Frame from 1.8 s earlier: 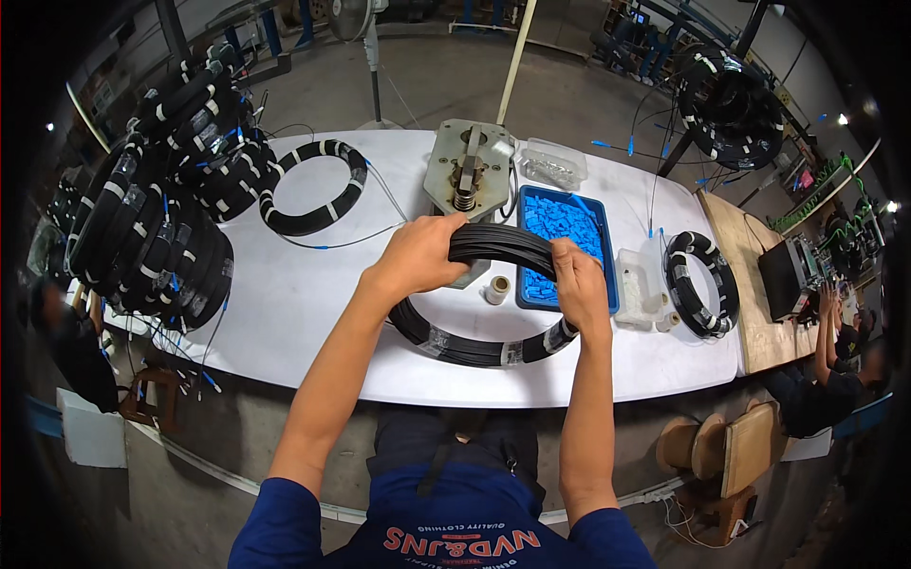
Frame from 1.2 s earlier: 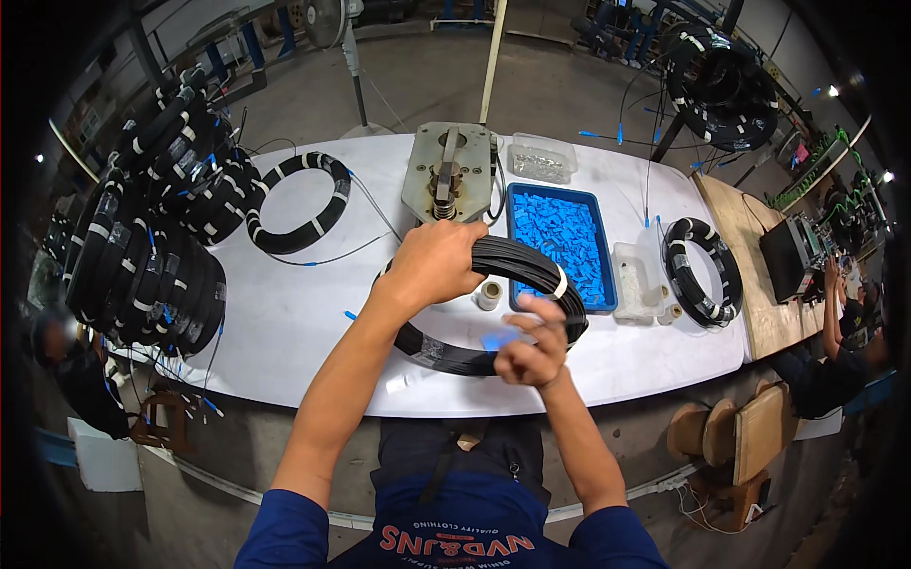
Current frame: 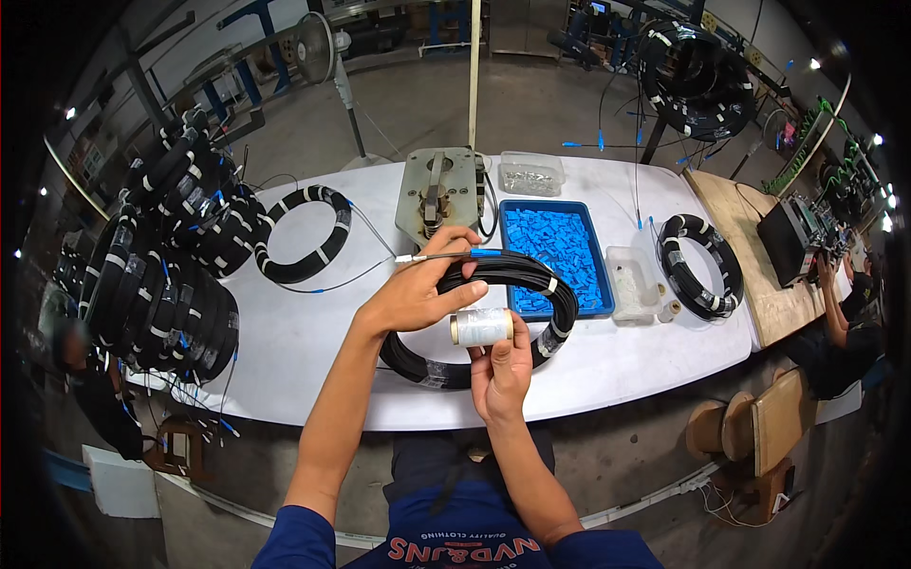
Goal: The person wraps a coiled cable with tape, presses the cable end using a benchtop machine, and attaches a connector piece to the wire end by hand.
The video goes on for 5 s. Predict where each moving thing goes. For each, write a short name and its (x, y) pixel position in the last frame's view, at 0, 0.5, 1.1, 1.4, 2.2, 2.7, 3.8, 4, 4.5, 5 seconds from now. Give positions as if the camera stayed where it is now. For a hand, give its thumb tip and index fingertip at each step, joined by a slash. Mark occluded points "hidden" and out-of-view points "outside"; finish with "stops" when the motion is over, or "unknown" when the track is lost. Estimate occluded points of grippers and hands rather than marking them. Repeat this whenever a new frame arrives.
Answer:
black cable coil: (477, 319) (480, 320) (480, 321) (476, 323) (468, 328) (469, 329) (462, 331) stops
roll of clear wrapping tape: (481, 327) (485, 318) (477, 311) (469, 306) (467, 279) (465, 262) (453, 265) (463, 270) (456, 279) (449, 283)
left hand: (479, 286)/(471, 275) (473, 314)/(474, 305) (488, 303)/(493, 253) (484, 285)/(490, 251) (473, 306)/(475, 272) (476, 310)/(456, 239) (474, 314)/(456, 250) (482, 327)/(458, 244) (477, 309)/(438, 222) (461, 300)/(443, 221)
right hand: (507, 343)/(502, 310) (499, 331)/(509, 306) (500, 317)/(492, 296) (495, 306)/(491, 286) (467, 314)/(465, 294) (484, 272)/(491, 247) (469, 269)/(472, 241) (455, 278)/(459, 263) (453, 290)/(454, 260) (451, 296)/(461, 260)

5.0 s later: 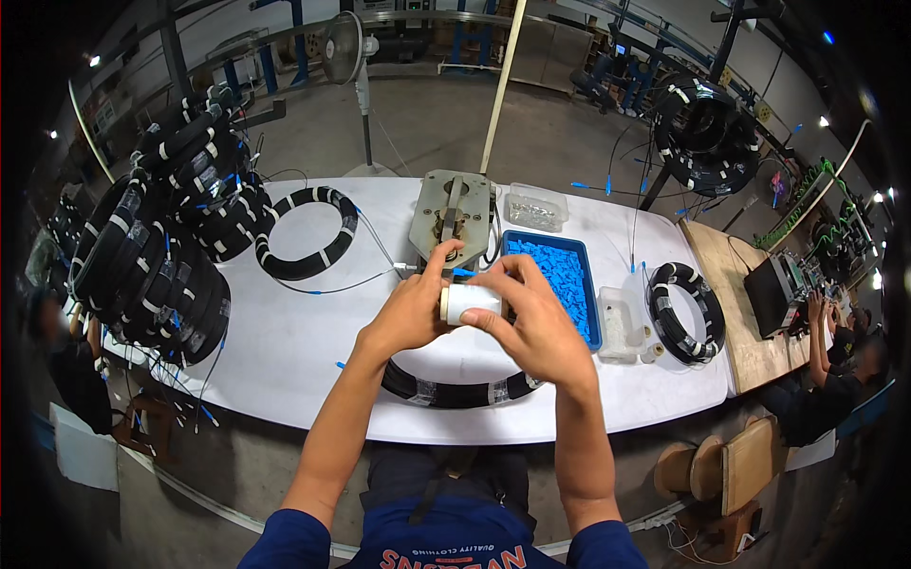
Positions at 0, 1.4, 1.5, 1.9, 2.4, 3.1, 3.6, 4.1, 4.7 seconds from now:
roll of clear wrapping tape: (473, 304) (458, 396) (457, 396) (466, 388) (460, 401) (459, 388) hidden hidden (470, 288)
left hand: (468, 321)/(461, 244) (488, 343)/(469, 266) (486, 343)/(471, 265) (470, 350)/(468, 277) (467, 336)/(455, 274) (449, 362)/(483, 287) (463, 375)/(486, 290) (459, 310)/(451, 257) (472, 295)/(474, 290)
right hand: (467, 317)/(479, 285) (468, 385)/(480, 347) (470, 383)/(479, 346) (478, 376)/(482, 342) (468, 374)/(459, 372) (462, 371)/(453, 360) (468, 344)/(472, 325) (476, 324)/(491, 315) (466, 316)/(482, 294)

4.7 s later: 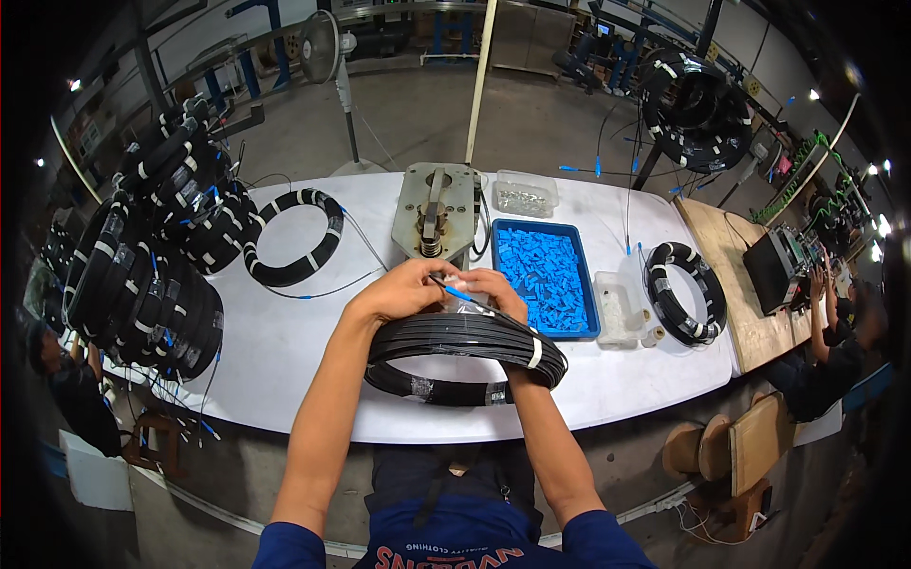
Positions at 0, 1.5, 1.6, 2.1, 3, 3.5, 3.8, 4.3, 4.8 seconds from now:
black cable coil: (464, 358) (457, 351) (459, 350) (458, 347) (460, 336) stops
roll of clear wrapping tape: (455, 284) (473, 261) (475, 259) (479, 255) (452, 324) (461, 358) (450, 356) (460, 351) hidden
left hand: (458, 292)/(461, 286) (462, 263)/(426, 198) (464, 262)/(427, 195) (463, 271)/(427, 196) (457, 308)/(466, 273) (482, 315)/(485, 278) (486, 320)/(485, 283) (469, 305)/(459, 267) (462, 299)/(463, 272)
right hand: (453, 314)/(468, 290) (530, 251)/(528, 232) (516, 251)/(509, 239) (471, 272)/(482, 255) (441, 354)/(449, 297) (442, 382)/(466, 335) (429, 377)/(457, 333) (449, 369)/(470, 341) (467, 307)/(465, 281)

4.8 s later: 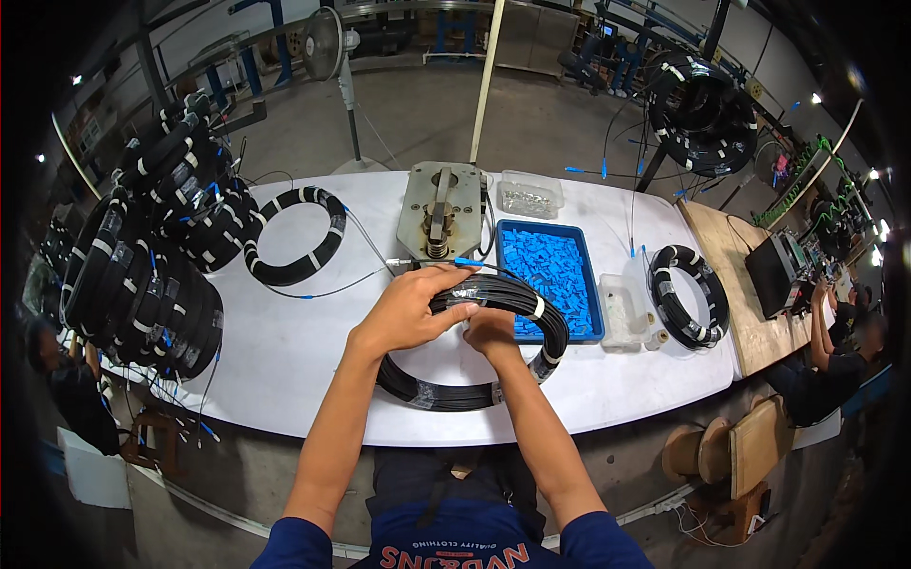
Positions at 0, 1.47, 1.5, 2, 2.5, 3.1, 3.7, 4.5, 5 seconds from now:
black cable coil: (470, 340) (468, 341) (468, 341) (465, 345) (474, 356) (483, 363) (525, 354) (544, 378) (559, 397)
left hand: (468, 302)/(469, 274) (474, 315)/(472, 276) (475, 315)/(472, 276) (440, 333)/(430, 296) (410, 352)/(401, 334) (418, 363)/(410, 354) (452, 344)/(450, 327) (476, 355)/(465, 335) (498, 379)/(422, 342)
right hand: (472, 308)/(469, 282) (569, 290)/(566, 277) (565, 288)/(562, 275) (503, 322)/(525, 294) (539, 348)/(551, 315) (559, 368)/(568, 353) (587, 375)/(591, 367) (588, 406)/(593, 405) (583, 424)/(594, 420)

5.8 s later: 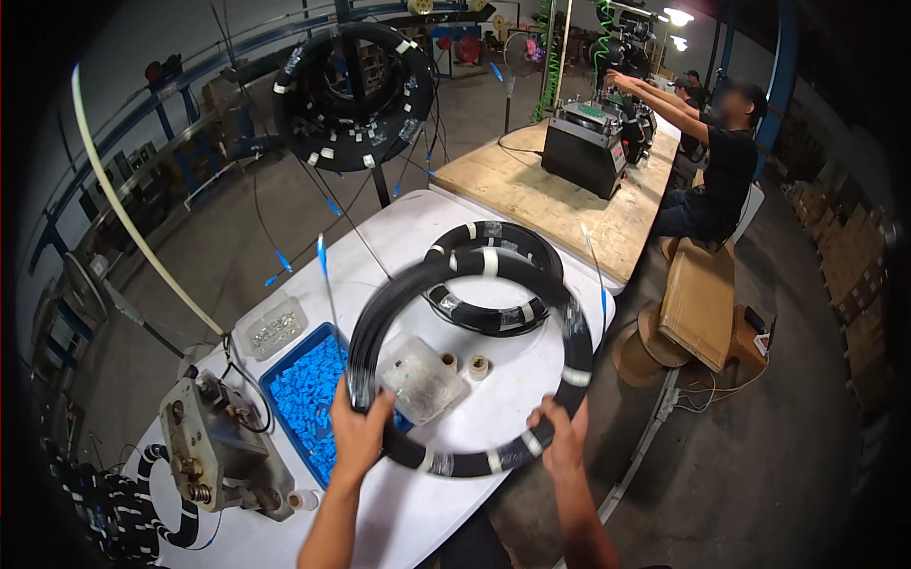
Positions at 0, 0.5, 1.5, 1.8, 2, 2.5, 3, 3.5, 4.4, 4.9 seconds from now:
black cable coil: (471, 361) (498, 262) (489, 266) stops
roll of clear wrapping tape: (303, 501) (303, 501) (303, 501) (303, 501) (303, 501) (309, 496) (318, 514) (335, 521) (348, 528) (435, 502)
left hand: (388, 394)/(372, 383) (437, 260)/(435, 263) (383, 334)/(389, 329) (305, 476)/(312, 461) (314, 528)/(316, 520) (337, 543)/(334, 534) (329, 541)/(304, 516) (337, 540)/(336, 531) (345, 540)/(336, 525) (427, 513)/(430, 489)
right hand: (546, 403)/(557, 385) (554, 281)/(553, 278) (507, 345)/(514, 324) (411, 468)/(405, 442) (377, 520)/(368, 502) (322, 502)/(304, 483) (328, 512)/(327, 500) (349, 527)/(348, 506) (359, 540)/(373, 517) (435, 517)/(452, 488)

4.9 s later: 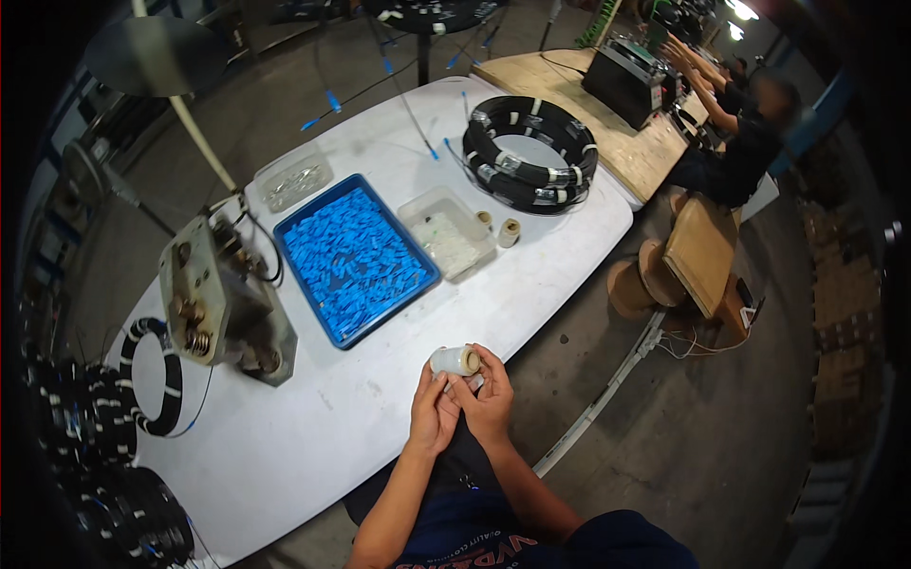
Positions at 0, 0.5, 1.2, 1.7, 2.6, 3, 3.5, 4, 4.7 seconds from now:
roll of clear wrapping tape: (455, 361) (507, 277) (509, 256) stops
black cable coil: (151, 376) (151, 376) (151, 376) (151, 376) (151, 376) (156, 383) (174, 397) (226, 444) (291, 458)
left hand: (443, 374)/(446, 351) (490, 328)/(492, 282) (484, 332)/(478, 300) (364, 423)/(346, 408) (193, 440)/(185, 443) (171, 412)/(155, 430) (192, 440)/(171, 451) (254, 488)/(224, 498) (278, 488)/(252, 492)
right hand: (452, 380)/(473, 348) (503, 297)/(527, 274) (501, 296)/(516, 281) (412, 373)/(409, 365) (217, 382)/(212, 368) (184, 350)/(189, 314) (207, 383)/(210, 346) (273, 428)/(272, 386) (350, 430)/(342, 383)

